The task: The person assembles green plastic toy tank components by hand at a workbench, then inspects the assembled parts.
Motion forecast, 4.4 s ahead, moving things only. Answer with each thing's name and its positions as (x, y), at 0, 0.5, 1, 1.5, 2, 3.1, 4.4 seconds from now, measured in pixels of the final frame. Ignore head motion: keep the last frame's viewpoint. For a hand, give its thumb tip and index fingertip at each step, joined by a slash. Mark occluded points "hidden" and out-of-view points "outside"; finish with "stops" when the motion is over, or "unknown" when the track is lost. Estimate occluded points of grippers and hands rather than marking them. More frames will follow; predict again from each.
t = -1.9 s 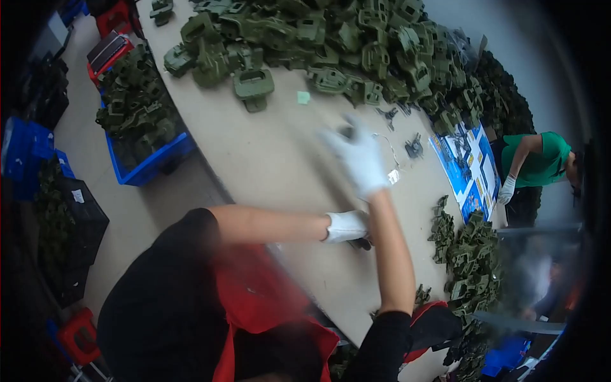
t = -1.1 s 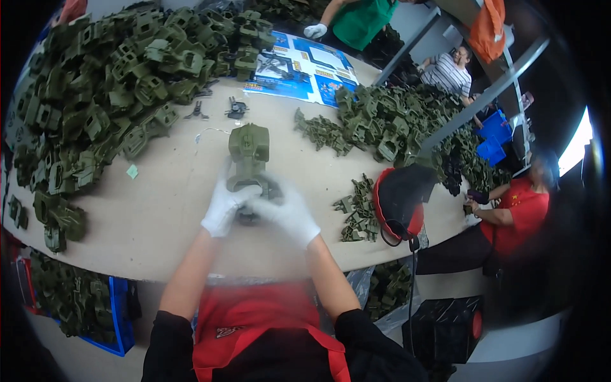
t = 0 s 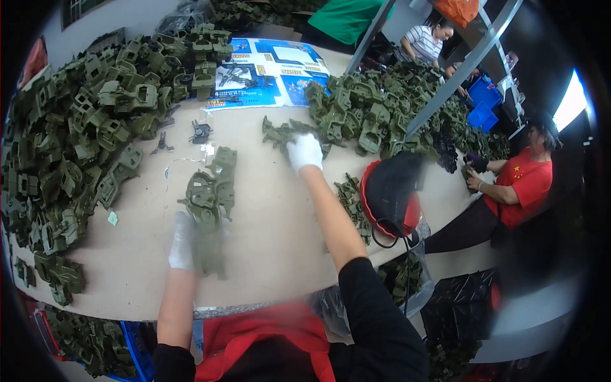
green toy tank shell half: (205, 218) (225, 241) (227, 231) (224, 229) (224, 227) (216, 222) (196, 209)
small green plastic fitting: hidden (272, 204) (244, 208) (235, 209) hidden hidden hidden
left hand: (173, 213)/(213, 203) (219, 224)/(226, 209) (230, 224)/(219, 202) (236, 230)/(222, 210) (232, 220)/(214, 193) (227, 217)/(225, 212) (180, 201)/(196, 193)
right hand: (290, 144)/(295, 143) (270, 209)/(277, 198) (241, 213)/(246, 204) (235, 209)/(240, 207) (277, 166)/(284, 163) (249, 244)/(253, 238) (232, 168)/(243, 169)

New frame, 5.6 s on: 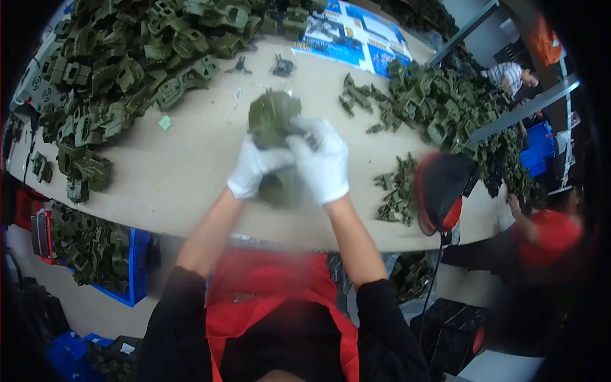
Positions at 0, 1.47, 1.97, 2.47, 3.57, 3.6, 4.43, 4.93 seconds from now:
green toy tank shell half: (268, 146) (324, 180) (317, 179) (321, 170) (316, 171) (317, 173) (319, 132) (333, 163)
green toy tank shell half: (286, 143) (323, 165) (315, 164) (323, 160) (319, 162) (319, 164) (328, 136) (336, 151)
left hand: (294, 154)/(286, 117) (322, 206)/(315, 160) (314, 187)/(297, 135) (305, 170)/(299, 135) (309, 171)/(304, 139) (307, 172)/(302, 139) (319, 185)/(307, 141) (303, 195)/(307, 154)
right hand: (297, 137)/(298, 120) (323, 187)/(329, 154) (326, 162)/(328, 144) (365, 165)/(360, 165) (312, 170)/(314, 137) (314, 174)/(316, 138) (326, 138)/(340, 112) (337, 178)/(349, 137)

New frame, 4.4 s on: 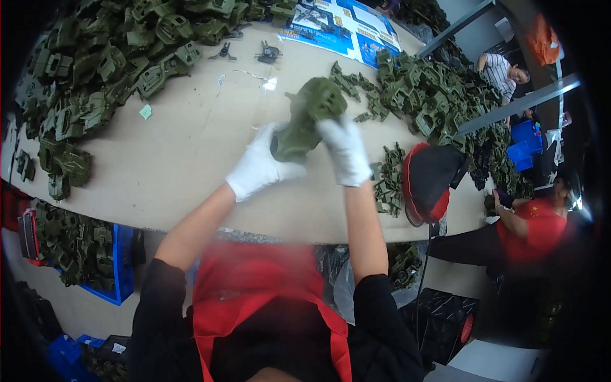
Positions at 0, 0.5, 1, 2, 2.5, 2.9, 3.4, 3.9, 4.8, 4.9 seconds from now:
green toy tank shell half: (305, 118) (318, 150) (420, 77) hidden hidden hidden hidden hidden hidden hidden
green toy tank shell half: (314, 122) (321, 139) (427, 69) hidden hidden hidden hidden hidden hidden hidden
green toy tank shell half: (167, 67) (167, 67) (167, 67) (200, 73) (274, 114) (287, 132) (254, 118) (254, 136) (271, 149) (270, 150)
green toy tank shell half: (171, 73) (171, 73) (171, 73) (202, 62) (288, 114) (303, 125) (312, 127) (286, 104) stops
left hand: (304, 174)/(291, 128) (288, 184)/(292, 141) (260, 149)/(252, 116) (251, 121)/(246, 113) (285, 138)/(272, 97) (269, 133)/(250, 99) (265, 150)/(265, 106) (233, 112)/(266, 112) (284, 149)/(272, 118) (283, 147)/(269, 119)
right hand: (312, 124)/(327, 99) (323, 166)/(336, 124) (428, 89)/(428, 84) (209, 58)/(209, 53) (306, 101)/(320, 79) (313, 156)/(302, 122) (307, 142)/(296, 138) (350, 108)/(366, 112) (291, 122)/(298, 118) (288, 123)/(294, 120)

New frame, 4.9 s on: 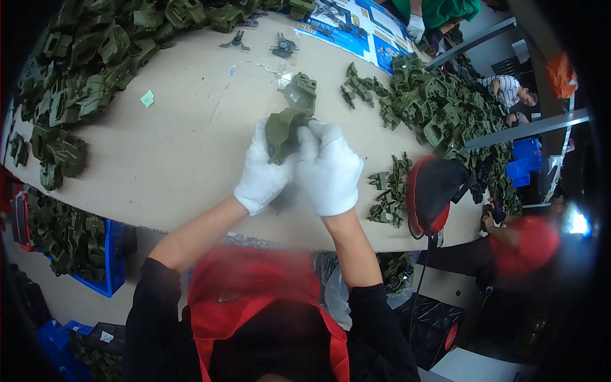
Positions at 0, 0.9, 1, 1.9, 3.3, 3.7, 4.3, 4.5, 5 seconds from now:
green toy tank shell half: (284, 153) (278, 140) (279, 137) (279, 143) (272, 140) (259, 131) (339, 165) (334, 167) (300, 159)
green toy tank shell half: (301, 96) (301, 96) (301, 96) (301, 96) (284, 137) (265, 128) (346, 150) (343, 150) (304, 146)
small green plastic fitting: (347, 97) (350, 98) (347, 106) (297, 171) hidden hidden hidden hidden hidden
left hand: (298, 151)/(286, 120) (294, 133)/(281, 104) (293, 133)/(277, 103) (290, 149)/(267, 111) (287, 133)/(286, 101) (268, 122)/(270, 107) (302, 136)/(293, 96) (330, 193)/(336, 148) (299, 161)/(302, 123)
right hand: (309, 129)/(314, 125) (350, 102)/(357, 98) (345, 114)/(349, 110) (293, 182)/(298, 178) (293, 131)/(294, 115) (285, 162)/(302, 132) (356, 176)/(366, 140) (337, 181)/(337, 142) (309, 179)/(313, 132)

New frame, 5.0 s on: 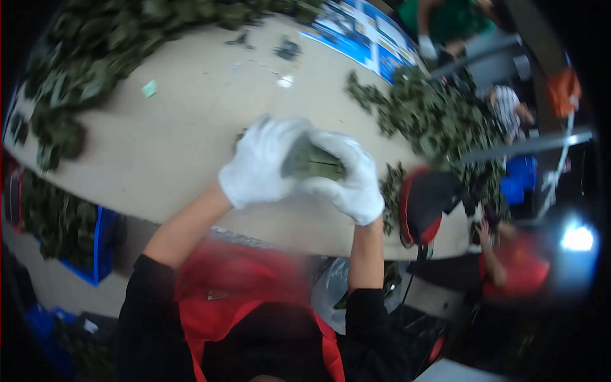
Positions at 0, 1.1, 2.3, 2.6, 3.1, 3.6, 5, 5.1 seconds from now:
green toy tank shell half: (307, 167) (295, 173) (314, 170) (308, 158) (312, 170) (308, 152) (323, 200) (328, 208)
green toy tank shell half: (311, 154) (305, 174) (319, 161) (311, 150) (317, 161) (317, 147) (328, 187) (331, 195)
left hand: (305, 168)/(313, 132) (294, 195)/(298, 152) (304, 168)/(298, 128) (301, 166)/(293, 125) (306, 177)/(309, 136) (310, 158)/(291, 94) (295, 195)/(319, 159) (296, 200)/(320, 162)
right hand: (313, 187)/(323, 141) (304, 200)/(321, 157) (354, 177)/(364, 167) (294, 155)/(303, 135) (311, 170)/(312, 146) (304, 190)/(321, 137) (318, 226)/(328, 164) (322, 222)/(334, 168)

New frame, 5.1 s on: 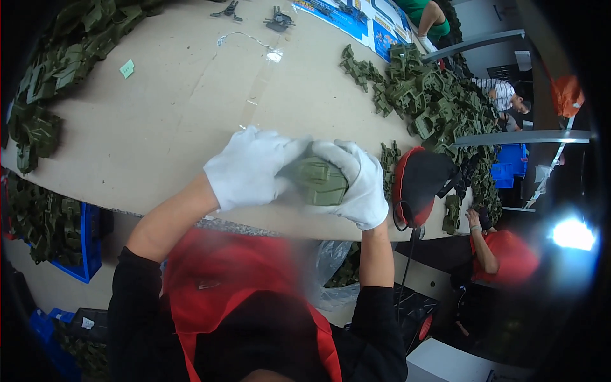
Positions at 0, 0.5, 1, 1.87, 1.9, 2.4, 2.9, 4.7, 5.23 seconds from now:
green toy tank shell half: (315, 186) (305, 167) (447, 67) hidden hidden hidden hidden hidden hidden
green toy tank shell half: (318, 171) (311, 154) (455, 65) hidden hidden hidden hidden hidden hidden
green toy tank shell half: hidden hidden hidden outside outside (265, 55) (275, 116) (272, 137) (273, 139)
green toy tank shell half: hidden hidden hidden outside outside (289, 54) (297, 126) (313, 85) (313, 85)
small green plastic fitting: hidden hidden hidden hidden hidden hidden hidden (327, 126) (313, 115)
left hand: (280, 178)/(304, 136) (276, 178)/(289, 128) (268, 130)/(256, 88) (252, 98)/(251, 81) (252, 97)/(250, 80) (278, 100)/(257, 51) (273, 147)/(274, 91) (284, 129)/(275, 94) (286, 139)/(280, 103)
right hand: (310, 201)/(321, 142) (319, 186)/(334, 142) (452, 71)/(461, 74) outside outside (290, 91)/(287, 77) (299, 150)/(300, 127) (317, 126)/(319, 120) (309, 116)/(316, 117)

